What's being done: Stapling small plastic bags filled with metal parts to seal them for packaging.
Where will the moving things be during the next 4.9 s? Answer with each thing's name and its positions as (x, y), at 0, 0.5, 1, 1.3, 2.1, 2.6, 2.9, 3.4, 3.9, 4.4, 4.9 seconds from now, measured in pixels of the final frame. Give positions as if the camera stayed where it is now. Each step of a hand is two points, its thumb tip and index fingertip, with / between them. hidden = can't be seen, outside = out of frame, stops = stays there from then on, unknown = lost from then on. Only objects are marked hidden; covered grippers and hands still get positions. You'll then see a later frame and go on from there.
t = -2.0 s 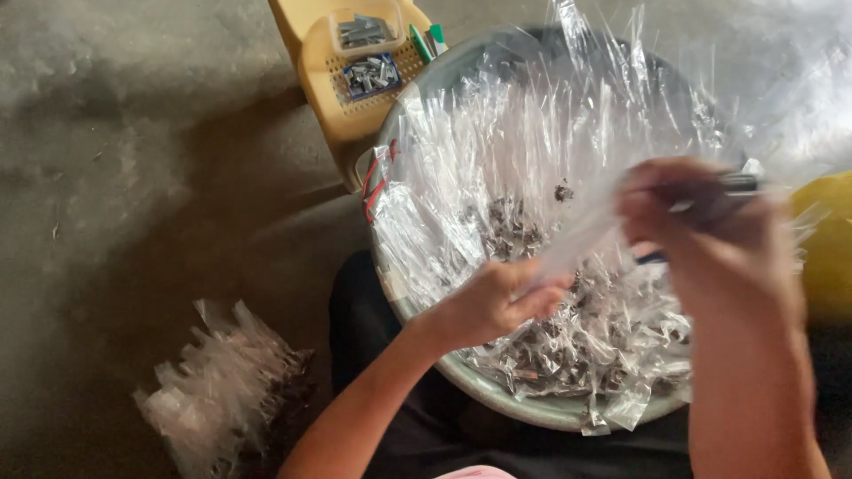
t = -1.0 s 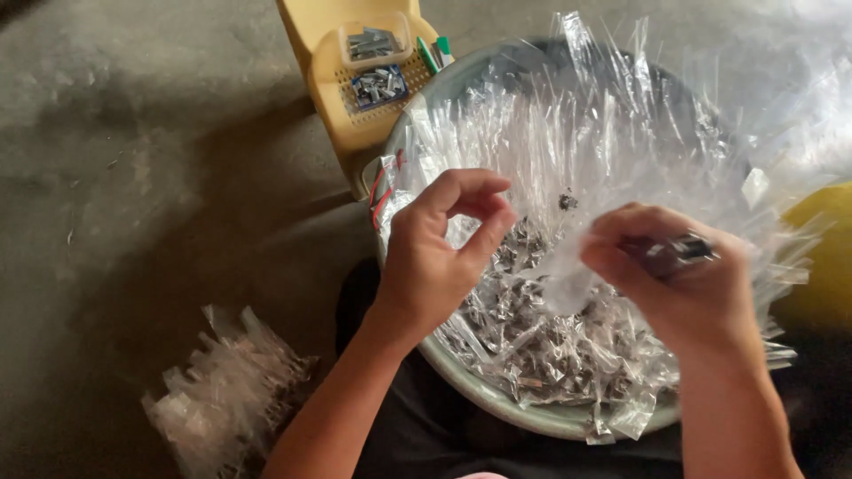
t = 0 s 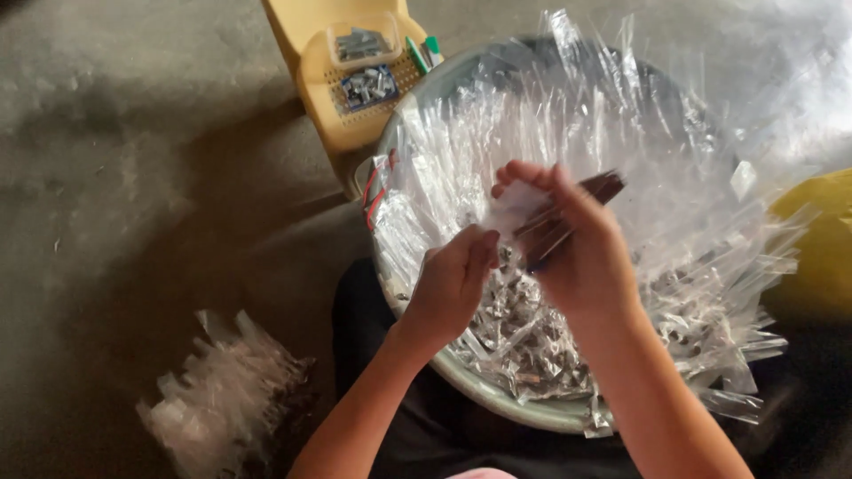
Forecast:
metal stapler with blue trim: (572, 217) (565, 176) (494, 258) (522, 237) (647, 220) (637, 222) (660, 225) (745, 235) (683, 226) (598, 219) (598, 217)
bunch of narrow clear plastic bags: (509, 220) (367, 305) (311, 345) (304, 339) stops
bunch of narrow clear plastic bags: hidden hidden hidden hidden (552, 221) (545, 251) (560, 230) (582, 250) (578, 237) (518, 228) (515, 253)
left hand: (489, 239)/(488, 268) (372, 323)/(383, 330) (324, 357)/(320, 369) (355, 218)/(354, 203) (535, 192)/(508, 199) (524, 249)/(532, 242) (527, 255)/(537, 244) (454, 285)/(437, 259) (431, 209)/(425, 212) (509, 225)/(499, 209) (518, 265)/(535, 284)
right hand: (558, 175)/(518, 172) (559, 122)/(549, 170) (478, 273)/(486, 257) (487, 249)/(490, 242) (576, 225)/(580, 221) (574, 244)/(570, 234) (600, 244)/(575, 189) (666, 228)/(665, 220) (615, 229)/(616, 222) (535, 226)/(524, 195) (532, 228)/(537, 219)

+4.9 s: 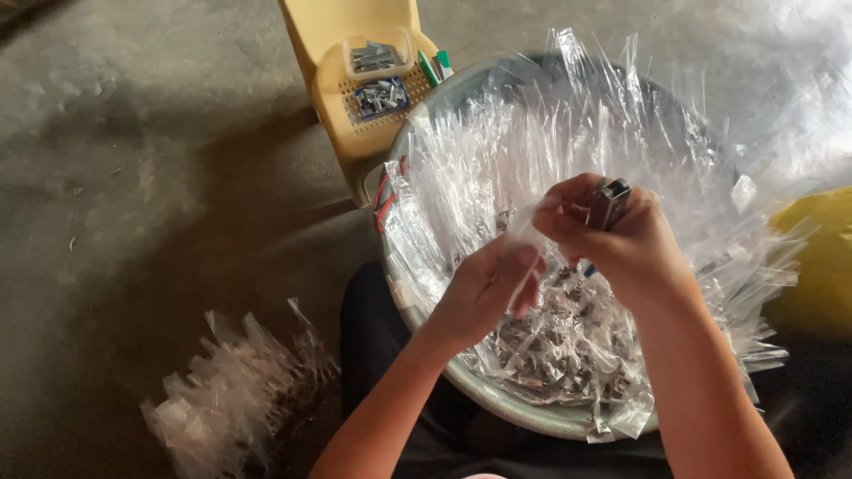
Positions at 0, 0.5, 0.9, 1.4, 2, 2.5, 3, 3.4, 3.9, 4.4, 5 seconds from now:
metal stapler with blue trim: (606, 213) (549, 208) (550, 190) (520, 333) (571, 304) (693, 287) (611, 229) (648, 235) (622, 230) (704, 237) (605, 229)
bunch of narrow clear plastic bags: (526, 246) (494, 231) (461, 297) (274, 331) hidden hidden hidden hidden hidden hidden hidden
bunch of narrow clear plastic bags: hidden hidden hidden hidden hidden (586, 289) (534, 225) (555, 250) (522, 248) (553, 196) (523, 248)
left hand: (529, 257)/(544, 277) (482, 240)/(492, 268) (433, 347)/(420, 363) (288, 344)/(286, 353) (369, 214)/(370, 198) (468, 180)/(471, 182) (507, 206)/(497, 180) (492, 219)/(484, 191) (537, 274)/(539, 228) (384, 163)/(359, 149) (513, 245)/(515, 240)
right hand: (543, 223)/(547, 214) (553, 161)/(504, 177) (537, 130)/(537, 186) (494, 352)/(493, 325) (533, 308)/(532, 301) (618, 284)/(622, 283) (554, 226)/(556, 176) (588, 247)/(589, 236) (559, 237)/(562, 238) (621, 240)/(629, 229) (539, 238)/(541, 226)

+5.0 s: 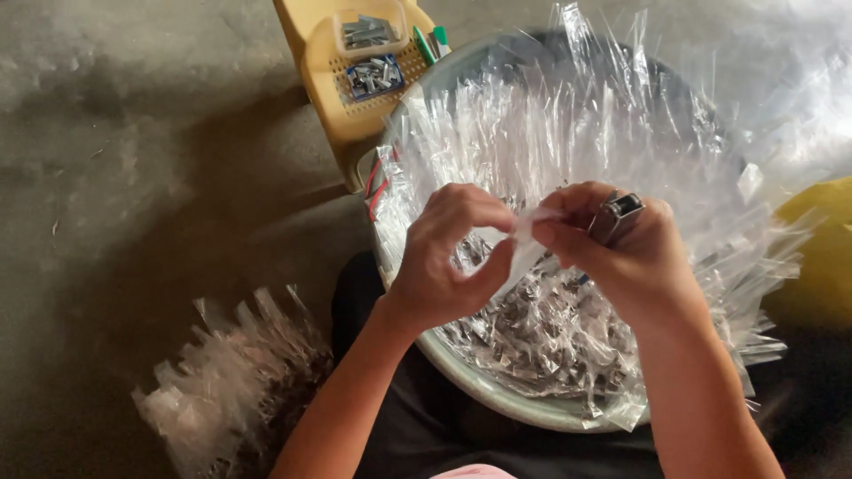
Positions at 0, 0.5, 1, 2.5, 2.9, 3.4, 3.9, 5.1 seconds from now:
metal stapler with blue trim: (612, 222) (564, 210) (548, 185) (500, 272) (612, 250) (606, 189) (628, 191) (832, 260)
bunch of narrow clear plastic bags: (524, 242) (500, 220) (470, 293) hidden hidden hidden hidden hidden
bunch of narrow clear plastic bags: hidden hidden hidden hidden (533, 261) (519, 205) (527, 223) (703, 214)
left hand: (515, 239)/(516, 234) (499, 230)/(515, 258) (470, 323)/(462, 336) (452, 166)/(444, 163) (471, 148)/(475, 146) (489, 187)/(510, 187) (508, 222)/(540, 257) (498, 293)/(494, 304)
right hand: (541, 231)/(544, 218) (530, 181)/(526, 154) (528, 131)/(530, 188) (482, 275)/(472, 264) (552, 246)/(555, 236) (538, 182)/(544, 175) (558, 209)/(552, 186) (828, 240)/(818, 221)

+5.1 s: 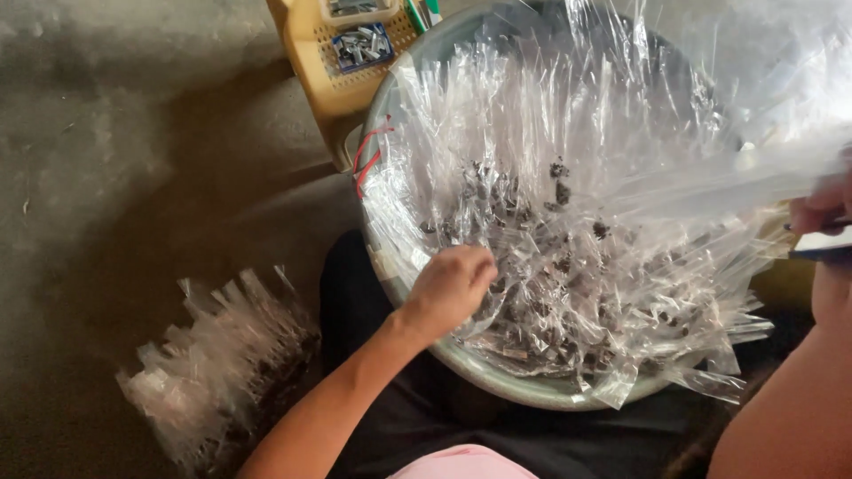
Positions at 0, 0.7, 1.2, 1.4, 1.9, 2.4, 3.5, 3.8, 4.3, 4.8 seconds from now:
metal stapler with blue trim: (825, 239) (805, 244) (775, 248) (743, 238) (602, 192) (638, 188) (551, 182) (538, 164) (523, 217) (525, 223)
bunch of narrow clear plastic bags: (699, 193) (657, 237) (634, 246) (621, 246) (534, 224) (522, 230) (479, 195) (482, 263) (227, 293) hidden
left hand: (491, 272)/(486, 283) (468, 181)/(464, 183) (474, 209)/(451, 192) (486, 189)/(483, 189) (531, 237)/(519, 217) (494, 228)/(503, 219) (467, 214)/(475, 236) (492, 269)/(494, 289) (244, 305)/(231, 309) (309, 202)/(300, 186)
right hand: (823, 220)/(813, 201) (718, 216)/(722, 235) (684, 238)/(699, 234) (665, 234)/(677, 228) (542, 225)/(531, 188) (560, 212)/(568, 195) (536, 136)/(495, 136) (524, 104)/(522, 172) (484, 223)/(491, 232) (488, 239)/(489, 229)

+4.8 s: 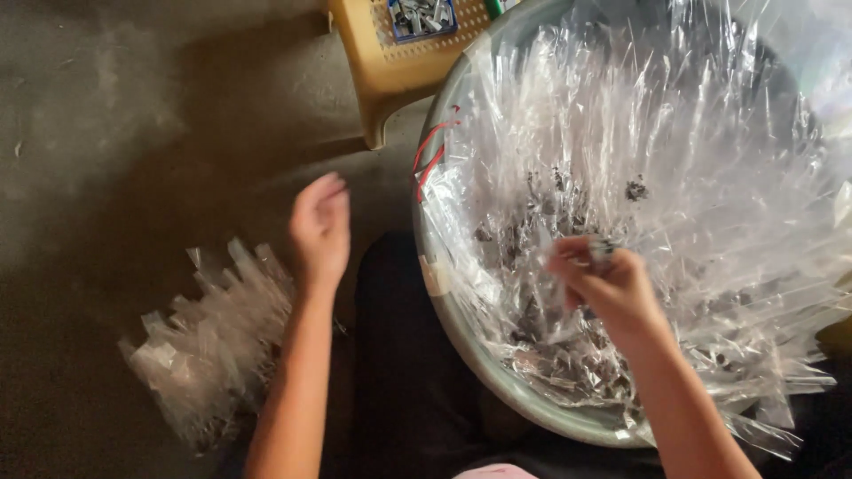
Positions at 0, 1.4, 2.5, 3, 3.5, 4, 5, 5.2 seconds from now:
metal stapler with blue trim: (599, 255) outside (781, 284) outside (796, 254) (832, 239) (622, 274) (585, 306)
bunch of narrow clear plastic bags: hidden (755, 290) (643, 278) (749, 296) (672, 248) (672, 258) (225, 229) (250, 287)
left hand: (343, 195)/(336, 176) (622, 216)/(619, 199) (692, 358)/(674, 243) (524, 189)/(502, 153) (650, 242)/(671, 240) (669, 277)/(655, 310) (247, 274)/(255, 291) (273, 309)/(249, 311)
right hand: (553, 268)/(553, 255) outside (676, 283)/(687, 264) outside (722, 255)/(693, 196) (793, 188)/(781, 148) (585, 275)/(570, 269) (589, 315)/(554, 296)

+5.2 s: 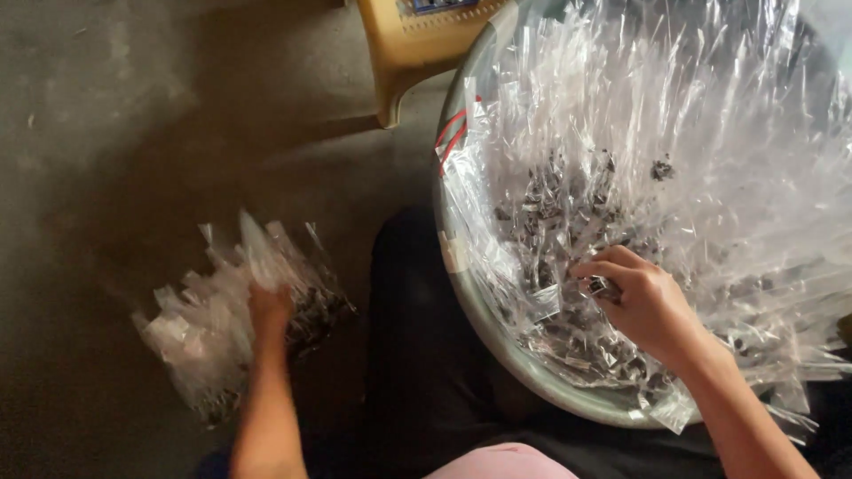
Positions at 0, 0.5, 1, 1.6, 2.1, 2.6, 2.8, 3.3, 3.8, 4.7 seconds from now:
metal stapler with blue trim: (602, 285) (653, 285) outside (775, 198) (752, 204) (777, 222) (789, 207) outside (806, 223) outside
bunch of narrow clear plastic bags: hidden hidden hidden hidden (654, 161) (663, 245) (660, 247) (698, 251) (660, 234) (816, 250)
left hand: (285, 286)/(261, 287) (330, 194)/(309, 168) (723, 273)/(735, 243) (683, 145)/(627, 99) (687, 168)/(673, 153) (712, 229)/(694, 224) (707, 236)/(684, 235) (665, 212)/(676, 226) (657, 192)/(650, 172) (599, 264)/(615, 244)
right hand: (606, 294)/(571, 274) (628, 286)/(624, 277) outside (730, 181)/(734, 182) (698, 189)/(705, 171) (698, 206)/(703, 187) (715, 180)/(721, 164) (787, 216)/(789, 213) (727, 233)/(724, 213) outside

